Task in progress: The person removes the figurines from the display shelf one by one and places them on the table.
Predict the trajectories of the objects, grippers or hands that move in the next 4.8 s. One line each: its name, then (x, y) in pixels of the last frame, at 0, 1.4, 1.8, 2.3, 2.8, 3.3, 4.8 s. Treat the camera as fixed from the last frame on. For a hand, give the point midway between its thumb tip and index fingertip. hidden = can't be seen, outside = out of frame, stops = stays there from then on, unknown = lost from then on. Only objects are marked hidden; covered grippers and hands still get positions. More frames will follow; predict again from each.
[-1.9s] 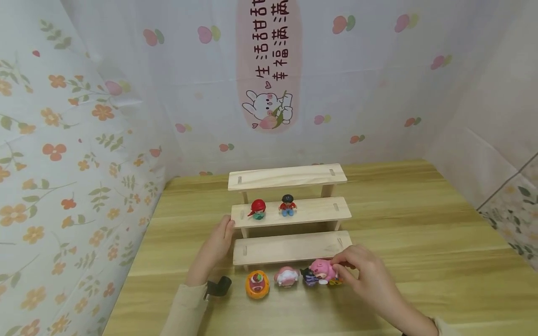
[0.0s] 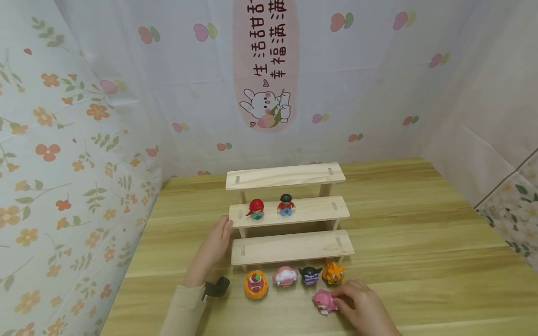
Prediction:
black-haired figurine in red jacket: (286, 204) (286, 204) (286, 204) (286, 204) (286, 204) (285, 206) (292, 237)
right hand: (335, 300) (324, 274) (320, 251) (307, 222) (290, 199) (285, 198) (292, 233)

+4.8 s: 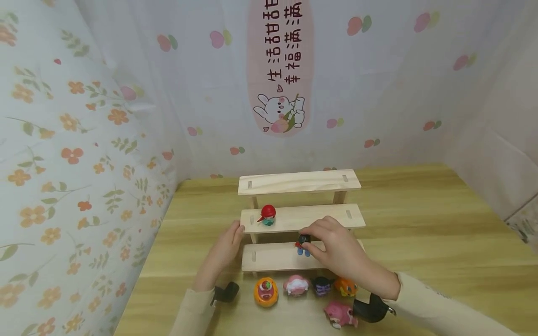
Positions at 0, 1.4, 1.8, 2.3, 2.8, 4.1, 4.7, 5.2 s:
black-haired figurine in red jacket: (303, 245) (304, 299) (305, 303) (305, 307) (303, 309) (294, 308) stops
right hand: (304, 241) (304, 303) (305, 308) (306, 312) (303, 304) (285, 254) (277, 219) (269, 211)

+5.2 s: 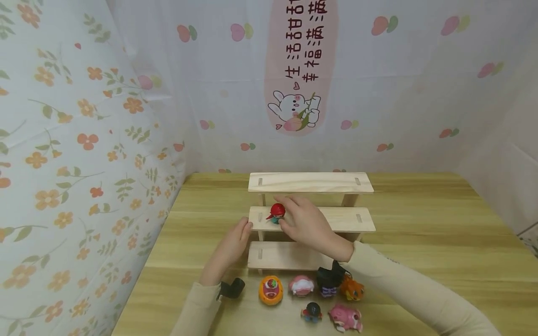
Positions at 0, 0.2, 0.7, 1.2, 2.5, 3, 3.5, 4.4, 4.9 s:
red-haired mermaid figurine: (277, 213) (276, 213) (277, 213) (278, 226) hidden hidden outside (283, 324) (282, 325)
right hand: (280, 209) (281, 211) (280, 211) (280, 225) outside outside outside (280, 326) (281, 328)

